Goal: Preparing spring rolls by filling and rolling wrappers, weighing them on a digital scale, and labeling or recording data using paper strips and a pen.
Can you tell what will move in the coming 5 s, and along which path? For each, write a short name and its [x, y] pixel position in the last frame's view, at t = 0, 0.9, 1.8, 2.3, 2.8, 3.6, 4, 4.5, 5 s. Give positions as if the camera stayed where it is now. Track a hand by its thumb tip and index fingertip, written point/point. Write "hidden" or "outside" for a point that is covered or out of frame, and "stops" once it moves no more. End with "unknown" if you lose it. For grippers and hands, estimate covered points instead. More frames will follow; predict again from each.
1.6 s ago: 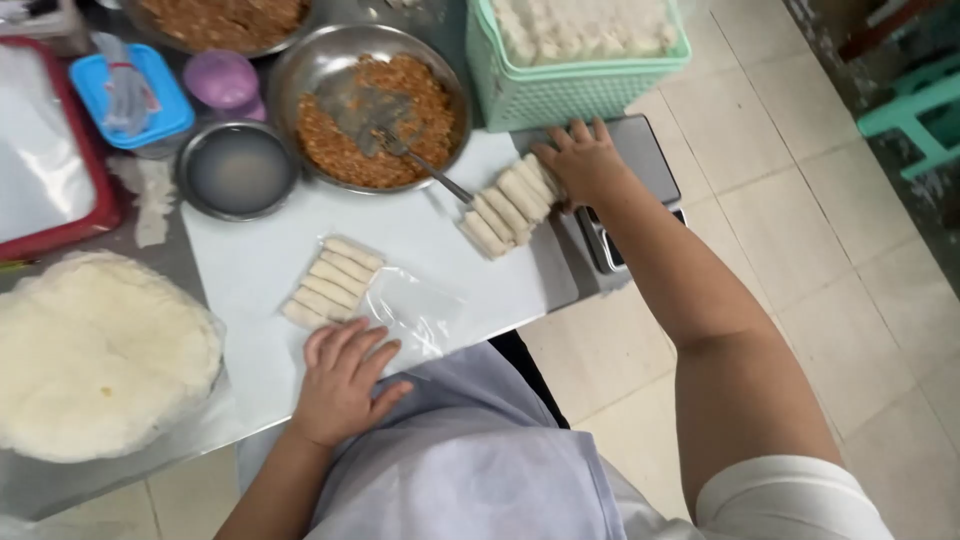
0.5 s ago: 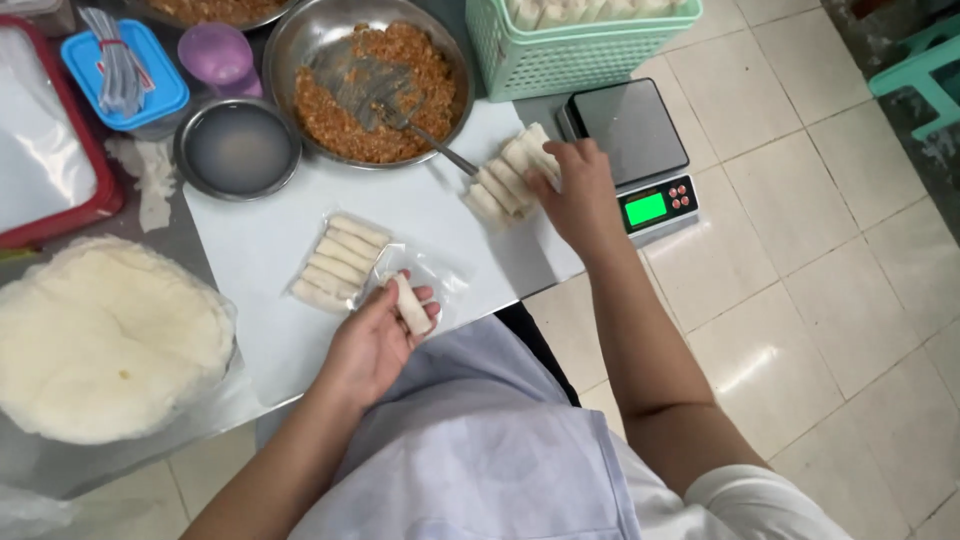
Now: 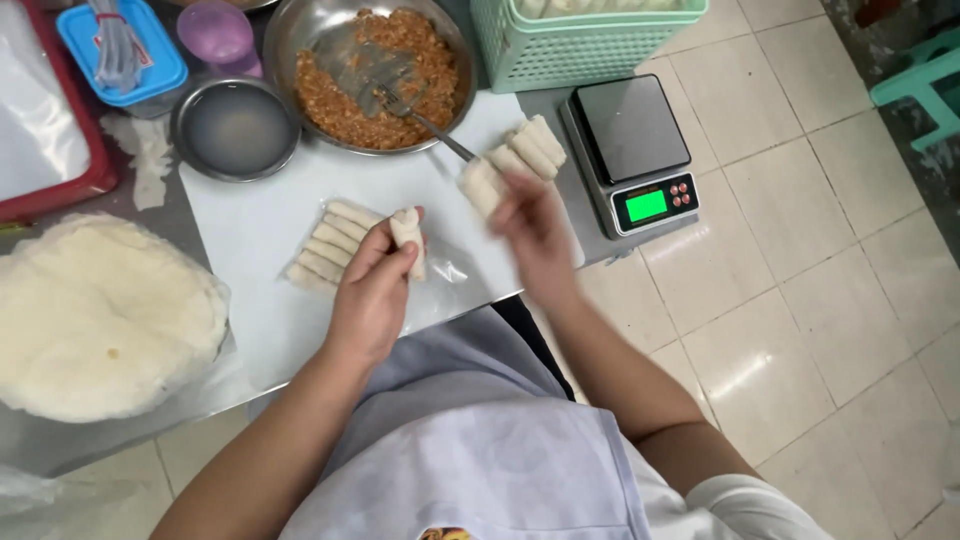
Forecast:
spring roll: [408, 241] [367, 262] [352, 275] [352, 273] [455, 227] [469, 297] [449, 265] [418, 268] [392, 276]
spring roll: [486, 189] [391, 262] [378, 261] [381, 266] [462, 242] [443, 272] [438, 281] [410, 284] [390, 292]
spring roll: hidden [494, 166] [418, 266] [411, 271] [465, 265] [468, 330] [434, 296] [404, 299] [385, 306]
left hand: [414, 245]/[417, 213] [395, 262]/[391, 242] [390, 283]/[364, 241] [382, 285]/[367, 242] [467, 301]/[449, 252] [451, 299]/[444, 275] [414, 342]/[415, 328] [387, 338]/[388, 328] [405, 341]/[412, 331]
right hand: [502, 213]/[508, 177] [487, 174]/[484, 155] [416, 291]/[431, 245] [429, 285]/[417, 245] [464, 284]/[462, 208] [457, 331]/[457, 294] [444, 312]/[439, 277] [412, 316]/[405, 274] [400, 324]/[386, 288]

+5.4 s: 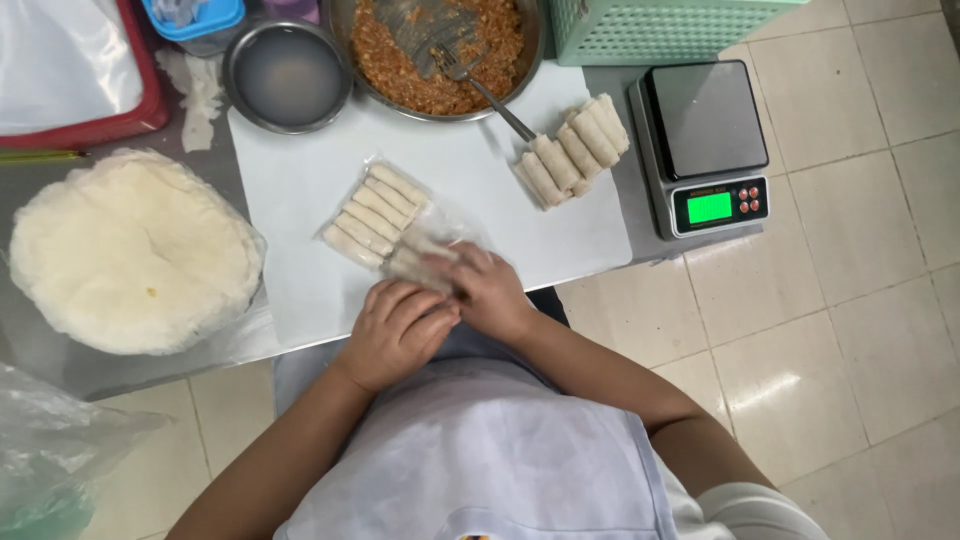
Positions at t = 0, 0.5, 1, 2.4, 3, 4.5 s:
clear plastic bag of spring rolls: [396, 228] [399, 231] [396, 230] [396, 226] [395, 225] [736, 104]
left hand: [453, 319]/[457, 310] [454, 315]/[468, 300] [462, 331]/[473, 320] [410, 282]/[402, 275] [452, 284]/[425, 229] [381, 256]/[365, 215]
right hand: [437, 294]/[432, 263] [457, 303]/[433, 251] [446, 291]/[428, 244] [437, 293]/[419, 242] [440, 308]/[430, 234] [761, 140]/[761, 140]

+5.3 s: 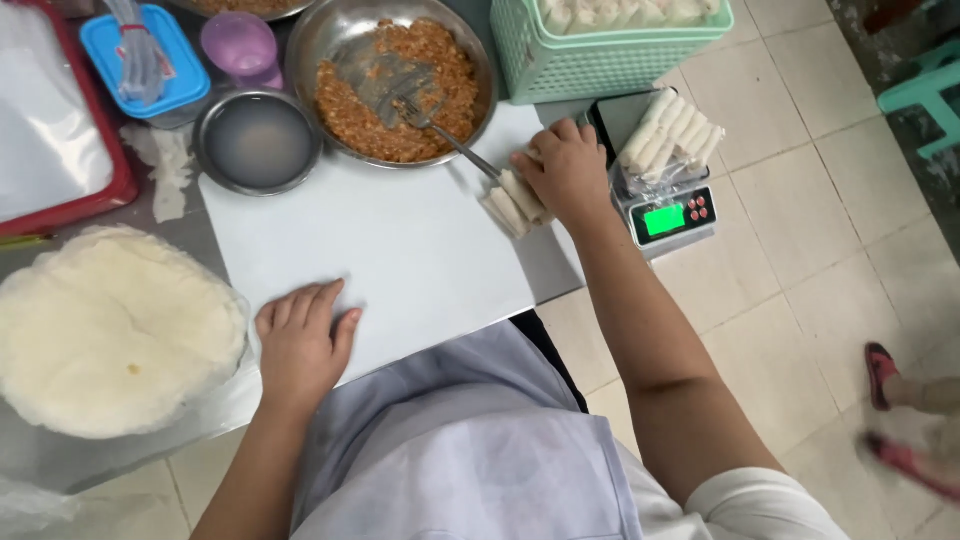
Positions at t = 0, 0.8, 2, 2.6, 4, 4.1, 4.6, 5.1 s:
spring roll: hidden [551, 178] [649, 125] stops
right hand: [514, 158]/[536, 148] [532, 181]/[552, 185] [751, 89]/[746, 86] [766, 125]/[758, 127] [705, 129]/[714, 130] [667, 133]/[717, 116] [676, 138]/[716, 121] [695, 131]/[737, 84]

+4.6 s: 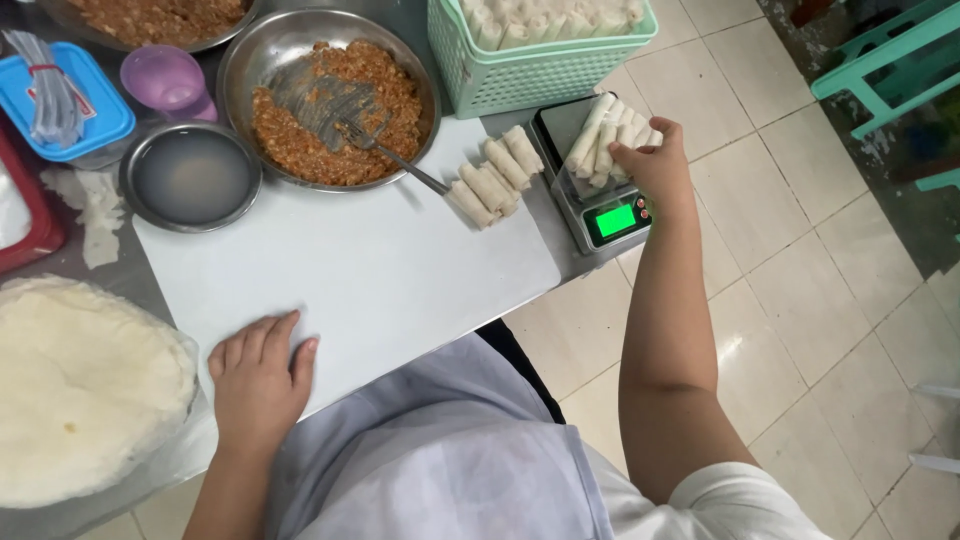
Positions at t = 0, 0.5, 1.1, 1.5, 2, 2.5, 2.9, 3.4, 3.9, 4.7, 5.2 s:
thin round spring roll wrapper: [72, 391] [72, 391] [72, 391] [72, 391] [61, 379] [67, 379] [58, 384] [56, 381] [53, 385] [56, 381] [53, 375]
left hand: [308, 342]/[292, 316] [307, 342]/[292, 316] [311, 340]/[294, 314] [161, 410]/[136, 391] [151, 397]/[133, 386] [47, 388]/[66, 381] [122, 387]/[133, 377] [123, 380]/[123, 380] [125, 387]/[97, 381] [85, 398]/[71, 396] [69, 409]/[28, 368]
right hand: [613, 143]/[650, 124] [631, 135]/[664, 90] [471, 170]/[474, 142] [319, 321]/[311, 314] [210, 376]/[176, 355] [188, 402]/[153, 385] [202, 398]/[181, 381] [204, 390]/[206, 373] [187, 386]/[139, 377] [180, 417]/[148, 396] [186, 414]/[153, 394]

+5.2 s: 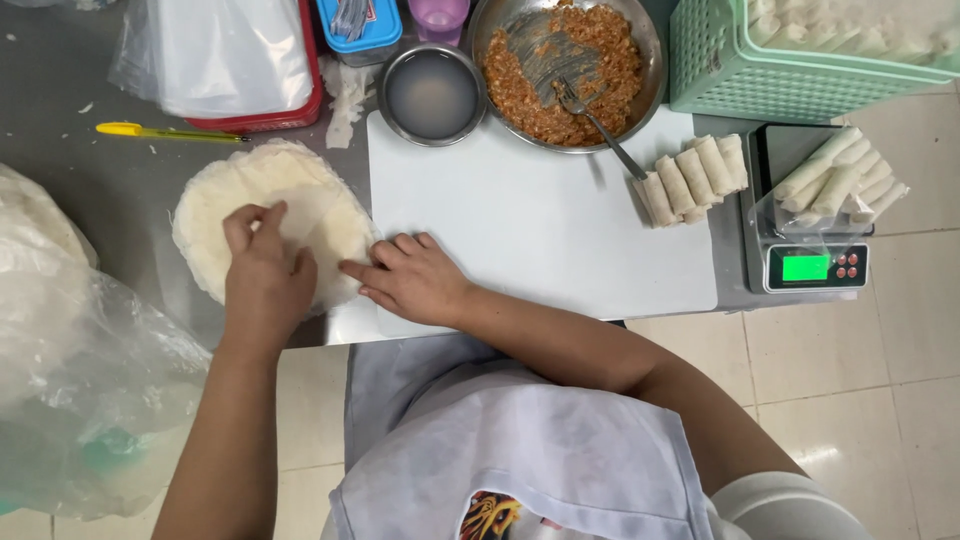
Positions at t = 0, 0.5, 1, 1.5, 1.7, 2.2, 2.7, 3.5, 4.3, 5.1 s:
thin round spring roll wrapper: [279, 224] [184, 177] [530, 192] [499, 246] [499, 252] stops
metal fork: [605, 132] [605, 132] [605, 132] [605, 132] [605, 132] [608, 115] [615, 93] [614, 65] [613, 70] [562, 264]
portion of orange filling: hidden hidden hidden hidden hidden hidden hidden hidden [605, 47] [506, 270]
left hand: [289, 254]/[276, 211] [175, 209]/[172, 134] [463, 224]/[475, 160] [461, 311]/[467, 296] [486, 316]/[483, 294] [502, 336]/[505, 306] [504, 333]/[501, 311] [502, 338]/[499, 317] [500, 334]/[499, 314] [501, 317]/[481, 229]
right hand: [361, 292]/[343, 267] [384, 271]/[375, 226] [570, 196]/[579, 175] [541, 304]/[542, 293] [543, 266]/[547, 253] [637, 146]/[628, 119] [633, 98]/[631, 99] [624, 70]/[623, 67] [612, 87]/[611, 78] [596, 264]/[591, 251]

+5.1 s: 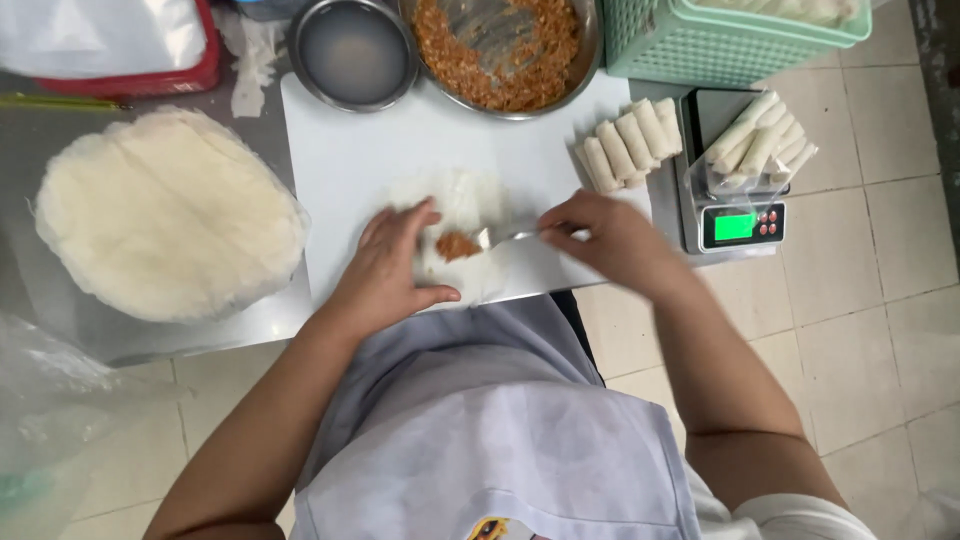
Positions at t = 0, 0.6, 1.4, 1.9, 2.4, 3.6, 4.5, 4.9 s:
thin round spring roll wrapper: [447, 237] [447, 237] [438, 237] [440, 215] [451, 217] [454, 209] [446, 193] [436, 191]
metal fork: [514, 234] [509, 252] [523, 105] stops
portion of orange filling: [456, 245] [450, 260] [449, 267] hidden hidden hidden hidden hidden
left hand: [452, 295]/[426, 202] [455, 283]/[457, 221] [413, 331]/[411, 265] [447, 263]/[445, 217] [447, 262]/[461, 220] [446, 249]/[448, 213] [441, 214]/[436, 207] [449, 215]/[451, 208]
right hand: [548, 233]/[543, 220] [547, 257]/[547, 252] [476, 309]/[466, 295] [452, 254]/[441, 239] [458, 264]/[450, 237] [480, 245]/[468, 231] [459, 226]/[455, 215] [422, 138]/[408, 108]

